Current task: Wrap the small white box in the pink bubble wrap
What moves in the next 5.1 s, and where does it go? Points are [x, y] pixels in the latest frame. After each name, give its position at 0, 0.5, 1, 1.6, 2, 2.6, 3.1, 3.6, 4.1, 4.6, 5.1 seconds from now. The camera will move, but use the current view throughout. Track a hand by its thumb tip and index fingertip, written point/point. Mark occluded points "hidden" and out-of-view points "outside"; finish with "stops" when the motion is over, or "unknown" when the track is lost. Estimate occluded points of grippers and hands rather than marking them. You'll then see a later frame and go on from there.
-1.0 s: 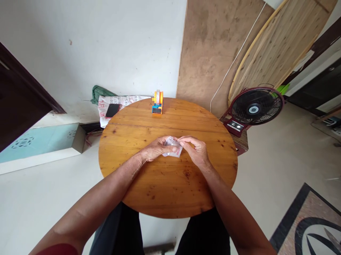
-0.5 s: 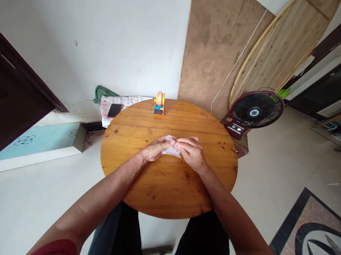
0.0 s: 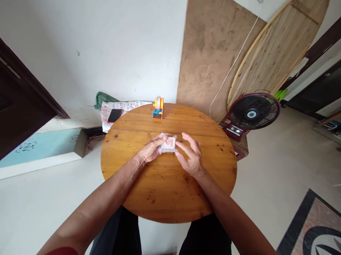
small white box in pink bubble wrap: [168, 144] [171, 148] [170, 151] stops
left hand: [169, 138]/[172, 136] [171, 140]/[174, 138] [172, 142]/[174, 141] [173, 149]/[175, 150] [173, 144]/[171, 140] [172, 148]/[173, 139] [173, 149]/[173, 140] [170, 143]/[170, 138] [168, 147]/[171, 137] [169, 147]/[170, 138] [172, 146]/[171, 142]

